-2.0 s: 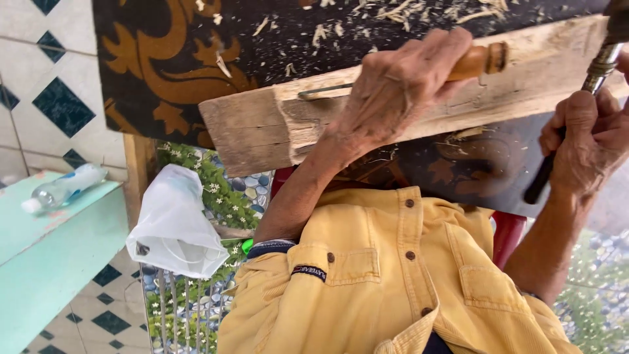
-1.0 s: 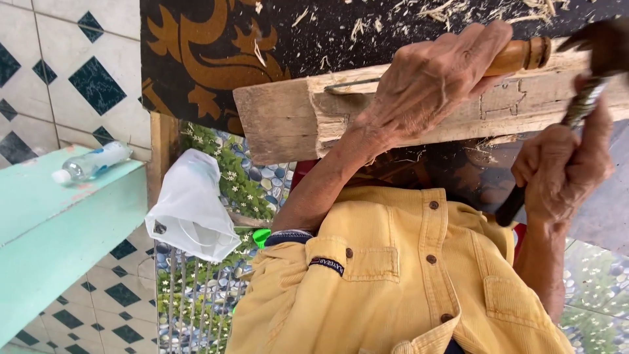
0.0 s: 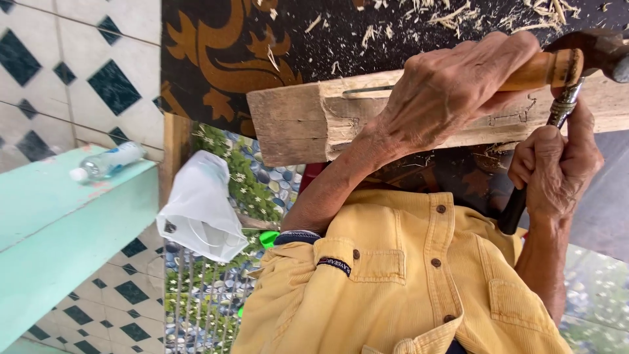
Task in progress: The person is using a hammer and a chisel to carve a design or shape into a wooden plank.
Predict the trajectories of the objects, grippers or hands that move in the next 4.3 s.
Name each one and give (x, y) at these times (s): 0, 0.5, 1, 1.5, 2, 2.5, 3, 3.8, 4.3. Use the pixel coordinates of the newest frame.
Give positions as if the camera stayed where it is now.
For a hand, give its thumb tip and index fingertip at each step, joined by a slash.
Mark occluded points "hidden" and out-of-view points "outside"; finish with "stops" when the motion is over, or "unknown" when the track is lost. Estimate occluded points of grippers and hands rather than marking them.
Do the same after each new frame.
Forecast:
wooden-handled chisel: (472, 79) (452, 87) (450, 88) (456, 93) (458, 91) (452, 92) (452, 89) (449, 79) (447, 76)
claw hammer: (560, 113) (554, 123) outside (621, 142) (615, 142) (603, 153) (551, 138) (584, 140) (550, 127)
left hand: (532, 74)/(522, 55) (502, 91)/(503, 68) (496, 87)/(494, 72) (502, 88)/(500, 80) (516, 94)/(515, 69) (514, 92)/(502, 80) (508, 87)/(502, 68) (508, 76)/(496, 53) (504, 71)/(500, 40)
right hand: (548, 126)/(556, 86) (551, 127)/(526, 115) (617, 157)/(592, 124) (618, 157)/(592, 124) (600, 161)/(583, 126) (590, 159)/(576, 139) (549, 150)/(529, 123) (582, 145)/(563, 116) (545, 137)/(530, 107)

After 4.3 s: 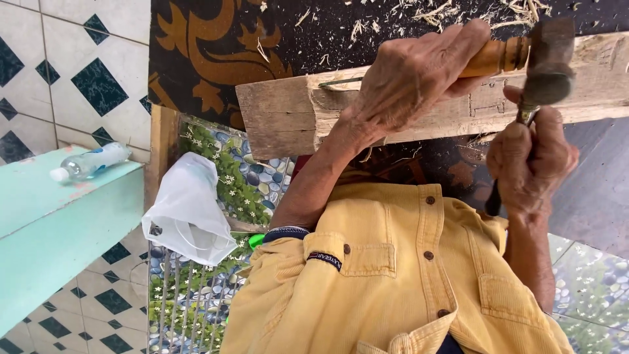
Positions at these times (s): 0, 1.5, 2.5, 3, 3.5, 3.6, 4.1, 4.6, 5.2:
wooden-handled chisel: (430, 69) (435, 76) (428, 67) (425, 68) (419, 65) (423, 62) (419, 63) (418, 59) (414, 55)
claw hammer: (526, 116) (532, 110) (583, 115) (528, 108) (529, 110) (583, 119) (542, 116) (543, 104) (580, 110)
left hand: (483, 65)/(478, 33) (481, 61)/(477, 54) (479, 57)/(469, 37) (478, 56)/(474, 35) (472, 52)/(468, 34) (469, 51)/(474, 28) (474, 49)/(475, 15) (472, 42)/(467, 17) (469, 47)/(473, 3)
right hand: (521, 125)/(507, 99) (528, 113)/(517, 95) (562, 127)/(551, 90) (528, 116)/(517, 87) (529, 127)/(516, 98) (567, 128)/(555, 97) (547, 123)/(533, 97) (535, 109)/(522, 86) (567, 118)/(560, 85)

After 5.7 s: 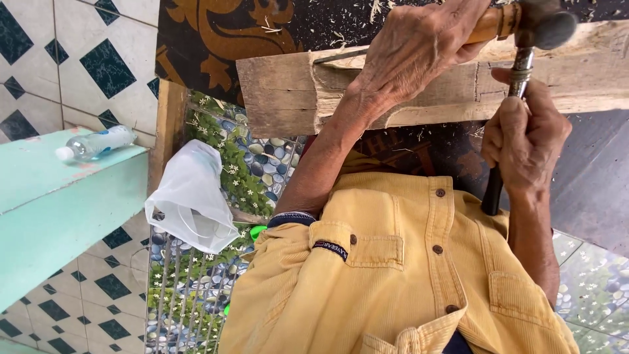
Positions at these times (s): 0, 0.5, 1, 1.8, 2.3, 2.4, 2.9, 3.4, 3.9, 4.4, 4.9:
wooden-handled chisel: (423, 39) (425, 41) (452, 71) (329, 40) (297, 68) (290, 70) (302, 74) (301, 65) (438, 72) (461, 68) (453, 51)
claw hammer: (518, 87) (537, 82) (535, 94) (534, 83) (536, 81) (534, 82) (534, 85) (536, 83) (534, 87) (530, 94) (528, 87)
left hand: (476, 36)/outside (485, 38)/(493, 6) (515, 69)/(529, 42) (398, 25)/(378, 17) (338, 58)/(336, 48) (339, 60)/(333, 51) (341, 55)/(338, 48) (338, 67)/(339, 43) (487, 59)/(522, 36) (506, 59)/(543, 26) (522, 81)/(517, 20)
right hand: (517, 99)/(499, 81) (532, 92)/(516, 74) (523, 100)/(547, 72) (520, 97)/(543, 59) (522, 91)/(545, 56) (522, 91)/(545, 57) (522, 96)/(544, 60) (525, 93)/(542, 60) (520, 93)/(541, 59) (516, 93)/(535, 71) (516, 89)/(539, 61)

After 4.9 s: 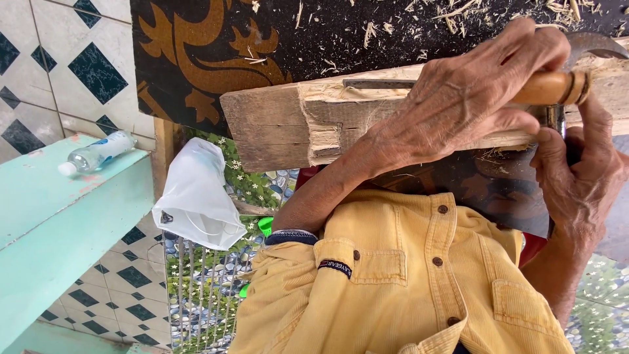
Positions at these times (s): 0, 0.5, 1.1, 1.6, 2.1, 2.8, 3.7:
wooden-handled chisel: (472, 86) (479, 91) (477, 86) (477, 95) (478, 100) (468, 99) (467, 85)
claw hammer: (557, 118) (561, 120) (572, 122) outside (579, 154) (564, 167) (574, 152)
left hand: (552, 122)/(553, 63) (554, 100)/(560, 66) (552, 99)/(557, 56) (550, 115)/(551, 77) (530, 118)/(532, 73) (531, 115)/(532, 80) (544, 98)/(541, 60)
right hand: (544, 121)/(573, 88) (548, 123)/(572, 97) (562, 128)/(582, 99) outside (563, 168)/(616, 127) (555, 179)/(585, 140) (566, 161)/(580, 122)

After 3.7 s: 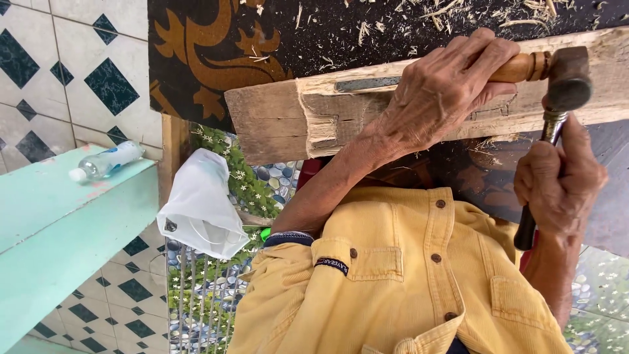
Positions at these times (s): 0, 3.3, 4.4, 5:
wooden-handled chisel: (447, 76) (323, 53) (375, 66) (380, 71)
claw hammer: (550, 133) (528, 127) (522, 125) outside
left hand: (518, 85)/(510, 48) (303, 31)/(308, 23) (361, 75)/(389, 50) (436, 67)/(444, 42)
right hand: (544, 142)/(553, 105) (516, 132)/(536, 97) (509, 134)/(538, 97) outside

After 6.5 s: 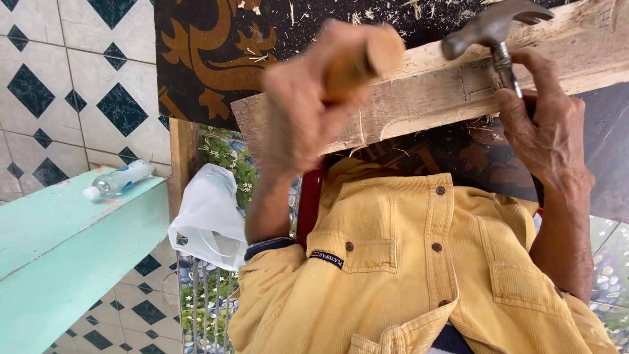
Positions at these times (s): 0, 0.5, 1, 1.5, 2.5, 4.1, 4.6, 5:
wooden-handled chisel: (329, 84) (294, 91) (291, 95) (274, 69) (286, 77) (208, 108) (254, 105) (268, 103)
claw hammer: (508, 79) (502, 77) (501, 78) (502, 77) (500, 75) (501, 72) (544, 47) (576, 18)
left hand: (374, 78)/(377, 66) (322, 88)/(318, 69) (306, 80)/(315, 75) (287, 37)/(285, 41) (308, 51)/(311, 54) (246, 98)/(217, 102) (273, 84)/(259, 85) (297, 70)/(276, 61)
right hand: (500, 96)/(513, 55) (493, 96)/(503, 51) (490, 99)/(501, 52) (490, 96)/(503, 50) (490, 91)/(505, 46) (501, 99)/(511, 46) (544, 71)/(552, 17) (577, 24)/(586, 3)

